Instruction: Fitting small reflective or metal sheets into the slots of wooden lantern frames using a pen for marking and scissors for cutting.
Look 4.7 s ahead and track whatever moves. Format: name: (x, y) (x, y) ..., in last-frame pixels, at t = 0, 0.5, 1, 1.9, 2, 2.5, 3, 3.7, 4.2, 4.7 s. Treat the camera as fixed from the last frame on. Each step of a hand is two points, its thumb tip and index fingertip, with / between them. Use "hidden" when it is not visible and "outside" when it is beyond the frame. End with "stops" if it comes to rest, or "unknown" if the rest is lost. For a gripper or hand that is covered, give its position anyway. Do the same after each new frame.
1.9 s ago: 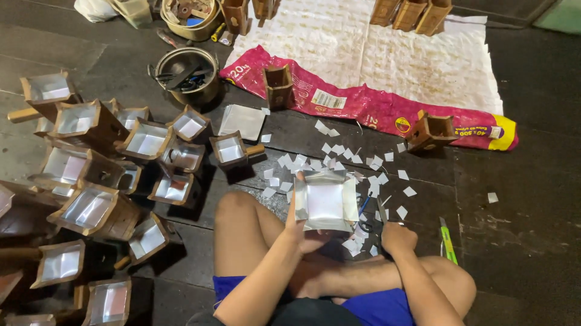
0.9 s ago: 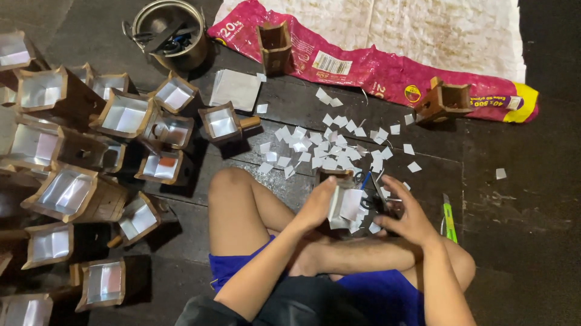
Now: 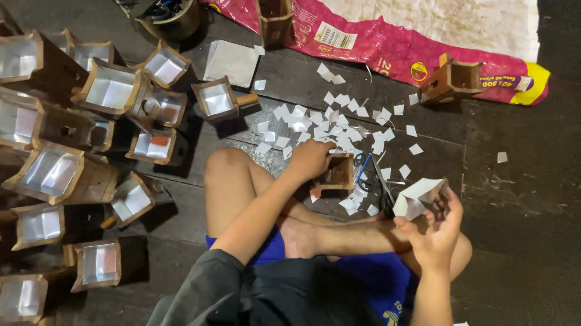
folded metal sheet liner: (419, 199) (377, 197) (359, 188) (337, 188) stops
tall wooden lantern frame: (336, 172) (323, 183) (329, 179) (328, 191) stops
left hand: (326, 158)/(330, 148) (311, 173)/(301, 168) (324, 182)/(310, 182) (322, 179)/(318, 168) (325, 179)/(320, 168) (324, 186)/(318, 168) (322, 194)/(319, 168) (325, 179)/(320, 166) (326, 186)/(322, 165) (325, 192)/(318, 166)
right hand: (399, 223)/(443, 190) (356, 217)/(415, 178) (349, 213)/(383, 162) (337, 209)/(343, 167) (336, 208)/(340, 169) stops

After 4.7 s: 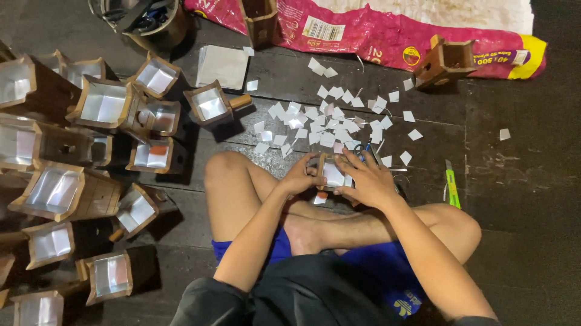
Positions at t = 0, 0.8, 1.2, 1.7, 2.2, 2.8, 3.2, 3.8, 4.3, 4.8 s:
left hand: (326, 180)/(318, 155) (325, 172)/(316, 157) (325, 168)/(316, 161) (327, 171)/(319, 160) (329, 173)/(317, 158) (336, 177)/(324, 158) (342, 187)/(323, 156) (337, 187)/(319, 155) (326, 169)/(312, 158) (328, 170)/(318, 158)
right hand: (338, 191)/(336, 159) (350, 172)/(357, 163) (345, 158)/(349, 164) (337, 162)/(348, 170) (334, 183)/(353, 161) (336, 184)/(353, 164) (335, 194)/(355, 164) (339, 190)/(356, 165) (351, 169)/(357, 162) (352, 166)/(358, 169)

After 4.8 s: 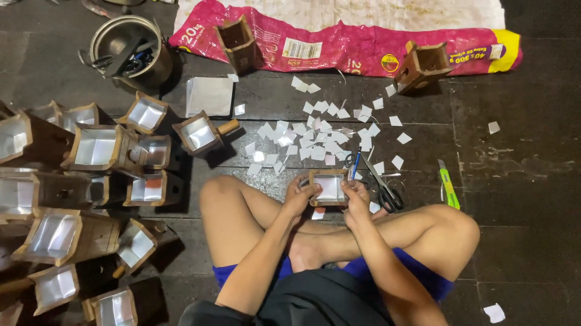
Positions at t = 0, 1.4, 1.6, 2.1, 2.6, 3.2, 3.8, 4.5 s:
folded metal sheet liner: (328, 187) (337, 176) (347, 171) (381, 181) (388, 198) (368, 226) (382, 157) (350, 226)
tall wooden lantern frame: (328, 189) (338, 179) (348, 179) (376, 206) (380, 243) (361, 271) (378, 187) (354, 174)
left hand: (320, 185)/(310, 174) (313, 162)/(314, 163) (322, 165)/(319, 162) (349, 223)/(330, 171) (329, 220)/(316, 169) (292, 259)/(300, 196) (293, 182)/(319, 136) (290, 243)/(285, 186)
right hand: (343, 179)/(350, 182) (359, 165)/(359, 158) (377, 158)/(375, 158) (420, 151)/(394, 164) (431, 255)/(444, 215) (410, 310)/(454, 245) (411, 232)/(456, 168) (396, 256)/(427, 199)

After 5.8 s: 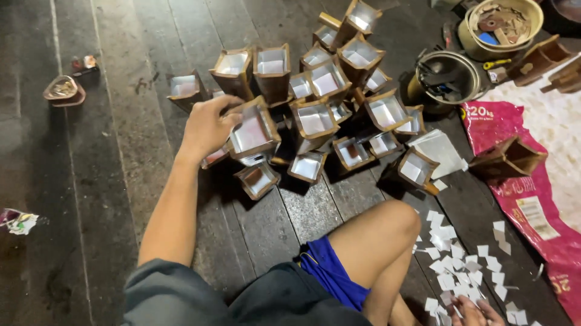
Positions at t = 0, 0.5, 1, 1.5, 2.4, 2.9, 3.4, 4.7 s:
folded metal sheet liner: (249, 129) (260, 129) (292, 140) (283, 142) (280, 152) (275, 157) (248, 145) (248, 145)
tall wooden lantern frame: (252, 136) (263, 134) (285, 141) (279, 143) (279, 155) (275, 160) (247, 148) (247, 148)
wooden lantern frame with peg handle: outside outside outside outside outside outside outside (534, 311)
left hand: (236, 119)/(239, 104) (250, 121)/(246, 112) (279, 116)/(274, 112) (272, 136)/(271, 120) (264, 141)/(259, 146) (269, 148)/(253, 144) (388, 200)/(384, 189) (452, 198)/(454, 193)
right hand: (472, 305)/(476, 304) (456, 299)/(461, 295) (476, 311)/(484, 307) (355, 179)/(377, 156) (322, 155)/(319, 138) (319, 164)/(329, 138) outside outside

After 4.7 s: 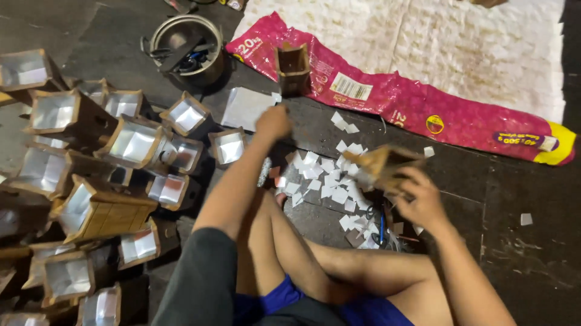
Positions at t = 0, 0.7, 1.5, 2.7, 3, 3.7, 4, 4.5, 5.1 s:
wooden lantern frame with peg handle: (389, 169) (344, 169) (347, 177) (336, 189) stops
flat square metal sheet: (247, 109) (245, 99) (253, 94) (340, 204) (341, 210) (327, 233) (326, 231) (324, 227) (325, 220)
blue pen: (381, 228) (381, 228) (381, 228) (381, 228) (381, 228) (381, 228) (385, 217) (405, 185) (355, 197)
left hand: (285, 122)/(285, 114) (267, 104)/(263, 94) (273, 80)/(272, 81) (323, 193)/(317, 181) (329, 195)/(317, 181) (316, 211)/(307, 201) (316, 207)/(307, 199) (312, 201)/(307, 192) (312, 198)/(307, 188)
right hand: (398, 198)/(398, 190) (363, 190)/(353, 173) (355, 186)/(356, 176) (365, 199)/(368, 197) (361, 195)/(368, 188) (408, 208)/(413, 196) (371, 229)/(389, 228) (395, 195)/(396, 188) (338, 198)/(339, 196)

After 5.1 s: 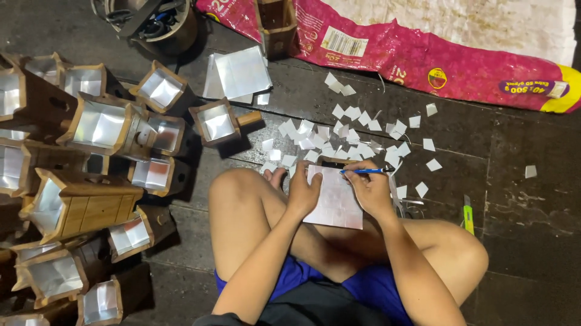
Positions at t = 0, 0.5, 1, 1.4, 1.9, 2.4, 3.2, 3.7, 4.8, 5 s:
blue pen: (366, 171) (358, 165) (393, 170) (383, 181) stops
left hand: (318, 173)/(312, 163) (319, 172)/(313, 163) (318, 174)/(311, 165) (316, 176)/(313, 171) stops
right hand: (347, 172)/(348, 169) (343, 170)/(342, 168) (374, 167)/(380, 164) (363, 183)/(368, 180) (361, 184)/(366, 181) (364, 184)/(369, 180) (362, 185)/(365, 183) stops

